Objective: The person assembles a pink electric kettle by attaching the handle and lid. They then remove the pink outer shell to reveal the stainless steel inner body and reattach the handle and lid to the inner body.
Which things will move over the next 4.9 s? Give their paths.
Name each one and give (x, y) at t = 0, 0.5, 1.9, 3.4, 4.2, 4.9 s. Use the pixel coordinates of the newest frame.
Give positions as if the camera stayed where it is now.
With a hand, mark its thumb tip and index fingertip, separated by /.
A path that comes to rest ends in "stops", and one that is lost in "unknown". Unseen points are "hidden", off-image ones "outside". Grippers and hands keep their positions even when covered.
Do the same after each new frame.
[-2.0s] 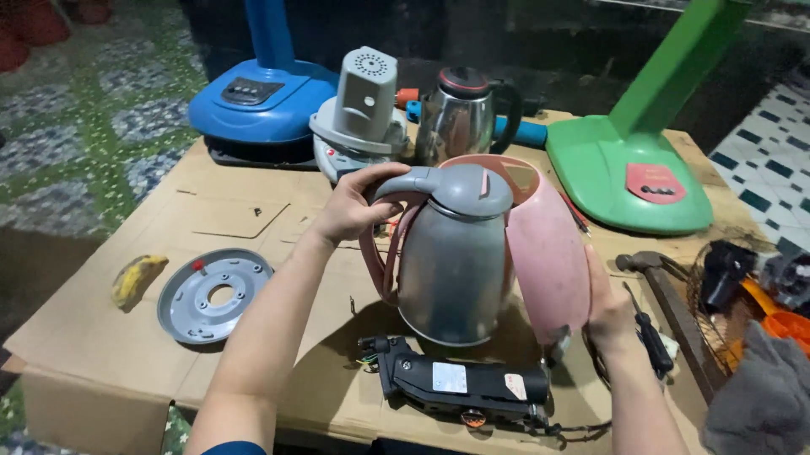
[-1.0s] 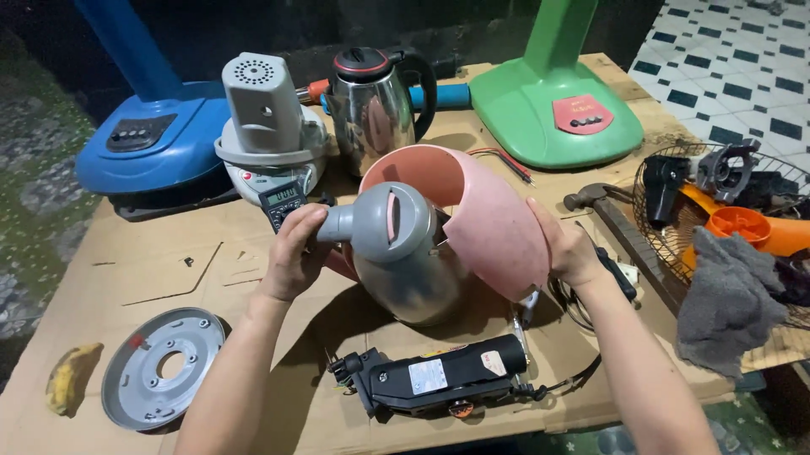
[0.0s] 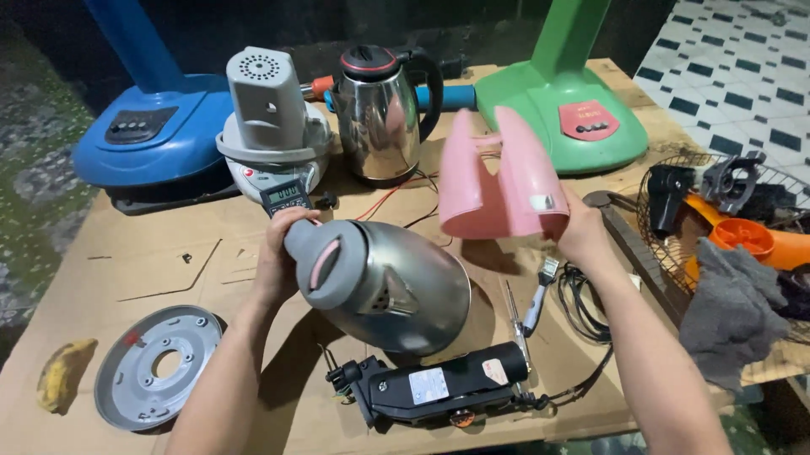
stainless steel kettle body with pink handle: (402, 293) (411, 290) (420, 261) (393, 209) (358, 222) (408, 266)
pink kettle outer shell: (500, 179) (546, 214) (694, 224) stops
grey kettle lid with handle cover: (321, 257) (344, 254) (394, 187) (312, 176) (329, 189) (346, 202)
left hand: (325, 242)/(309, 213) (322, 247)/(325, 215) (354, 216)/(353, 178) (329, 213)/(307, 193) (340, 213)/(329, 208) (352, 230)/(334, 207)
right hand: (543, 226)/(549, 197) (589, 267)/(576, 280) (669, 248)/(664, 245) (460, 164)/(449, 146) (407, 266)/(414, 192) (440, 285)/(427, 233)

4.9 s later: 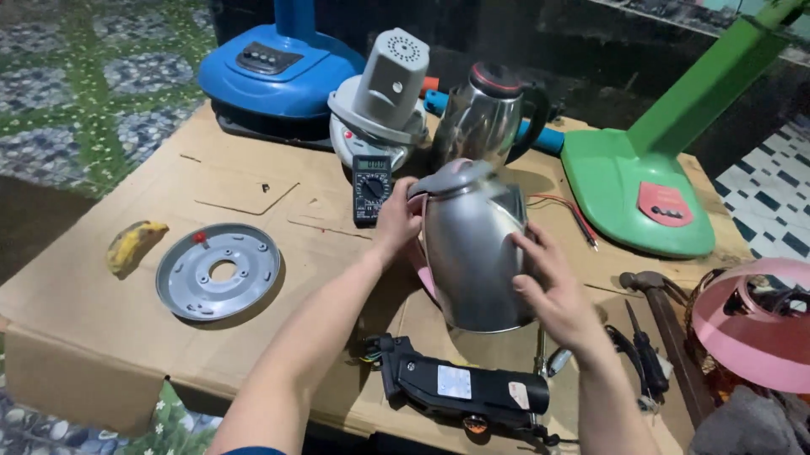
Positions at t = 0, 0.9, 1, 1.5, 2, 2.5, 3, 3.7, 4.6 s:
stainless steel kettle body with pink handle: (476, 257) (503, 264) (504, 270) (533, 274) (531, 235) (539, 210) (553, 234) (537, 242) (521, 231)
grey kettle lid with handle cover: (443, 181) (483, 188) (487, 196) (543, 205) (532, 164) (477, 226) (573, 216) (603, 199) (573, 185)
small pink switch button: hidden hidden hidden hidden hidden hidden hidden (589, 178) (557, 152)
left hand: (427, 209)/(420, 183) (444, 208)/(443, 181) (445, 208)/(447, 185) (482, 217)/(503, 186) (498, 189)/(497, 172) (499, 156)/(486, 143) (574, 174)/(567, 156) (566, 202)/(596, 161) (542, 185)/(563, 152)
right hand: (513, 280)/(517, 231) (556, 330)/(545, 316) (565, 311)/(548, 313) (531, 299)/(583, 252) (528, 250)/(568, 201) (545, 277)/(555, 250) (583, 263)/(596, 223) (601, 249)/(625, 227) (572, 245)/(596, 199)

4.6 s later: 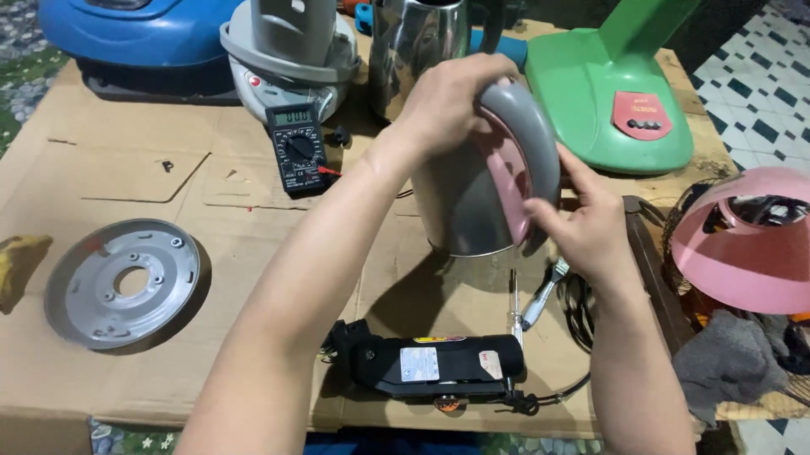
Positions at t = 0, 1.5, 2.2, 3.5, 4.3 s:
stainless steel kettle body with pink handle: (468, 192) (481, 223) (499, 249) (490, 236) (470, 270)
grey kettle lid with handle cover: (525, 126) (576, 184) (582, 207) (556, 180) (544, 245)
small pink switch button: (502, 83) hidden (581, 193) (589, 194) (609, 255)
left hand: (489, 129)/(510, 82) (522, 136)/(581, 74) (538, 232)/(604, 131) (506, 232)/(504, 97) (487, 282)/(518, 190)
right hand: (528, 203)/(554, 142) (571, 284)/(620, 240) (572, 247)/(602, 207) (566, 237)/(606, 207) (568, 268)/(616, 254)

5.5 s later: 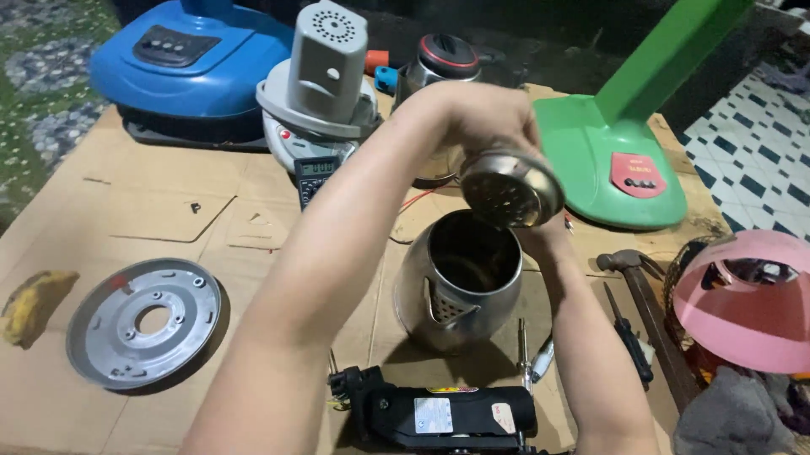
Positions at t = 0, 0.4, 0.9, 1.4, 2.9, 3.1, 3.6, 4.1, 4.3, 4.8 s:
grey kettle lid with handle cover: (511, 191) (523, 184) (524, 185) (537, 169) (544, 200) (554, 205) (568, 207) (566, 216) (575, 218) (568, 226)
left hand: (540, 170)/(527, 178) (552, 162)/(572, 138) (563, 168)/(588, 127) (571, 67)/(587, 68) (536, 219)/(525, 168) (527, 247)/(525, 168) (515, 254)/(524, 167) (519, 258)/(521, 189) (512, 261)/(516, 202) (503, 277)/(513, 222)
right hand: (489, 210)/(508, 182) (493, 211)/(509, 189) (505, 212)/(517, 194) (530, 210)/(535, 193) (549, 224)/(547, 201) (567, 232)/(559, 212) (580, 232)/(582, 210) (595, 224)/(583, 214) (602, 214)/(585, 212) (596, 221)/(578, 216)

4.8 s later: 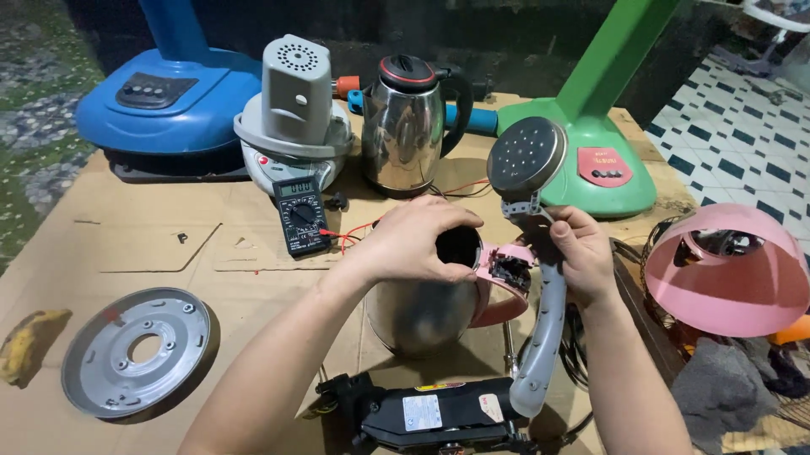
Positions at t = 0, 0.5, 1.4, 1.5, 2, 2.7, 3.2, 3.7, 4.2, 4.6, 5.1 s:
stainless steel kettle body with pink handle: (424, 294) (423, 299) (430, 315) (438, 318) (444, 306) (434, 303) (426, 307) stops
grey kettle lid with handle cover: (534, 225) (554, 231) (569, 256) (580, 261) (608, 272) (508, 262) stops
small pink switch button: (515, 252) (515, 252) (515, 252) (515, 252) (515, 252) (515, 252) (511, 285) (539, 285) (533, 298) (514, 312) (516, 296)
left hand: (473, 279)/(479, 226) (476, 285)/(481, 226) (466, 299)/(503, 246) (474, 299)/(509, 260) (468, 293)/(499, 234) (459, 336)/(474, 214) (465, 329)/(475, 212) (465, 318)/(475, 208) (457, 331)/(467, 222) (456, 333)/(466, 222) (460, 320)/(469, 214)
right hand: (559, 217)/(544, 215) (577, 215)/(553, 218) (559, 246)/(542, 253) (566, 246)/(543, 257) (575, 266)/(564, 264) (524, 291)/(528, 276) (501, 307)/(510, 274) (541, 296)/(556, 270) (533, 313)/(542, 281) (516, 322)/(526, 304) (516, 309)/(526, 294)

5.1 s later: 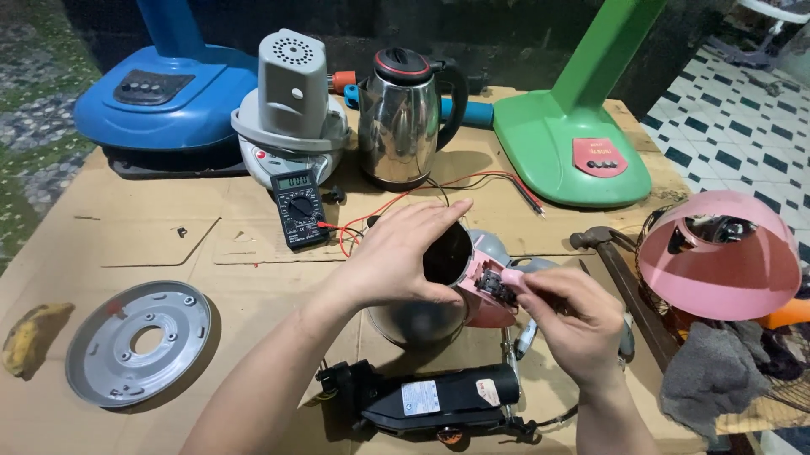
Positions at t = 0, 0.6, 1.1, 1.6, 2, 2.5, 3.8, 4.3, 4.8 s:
stainless steel kettle body with pink handle: (421, 297) (425, 288) (425, 286) (424, 287) (425, 285) (431, 285) (452, 290) (434, 286) (431, 283)
grey kettle lid with handle cover: (497, 252) (497, 252) (497, 252) (497, 252) (497, 252) (497, 252) (570, 274) (595, 189) (511, 183)
small pink switch button: (513, 277) (511, 260) (515, 257) (506, 261) (512, 259) (518, 258) (561, 265) (532, 250) (523, 236)
left hand: (460, 305)/(467, 202) (470, 285)/(478, 185) (471, 281)/(479, 185) (476, 281)/(482, 187) (473, 274)/(484, 193) (474, 268)/(494, 234) (520, 282)/(538, 261) (505, 266)/(522, 252) (499, 243)/(518, 223)
right hand: (514, 293)/(523, 278) (515, 269)/(517, 260) (521, 270)/(526, 257) (513, 270)/(513, 268) (516, 268)/(517, 265) (516, 269)/(518, 261) (546, 285)/(548, 257) (607, 236)/(634, 193) (559, 233)/(570, 198)

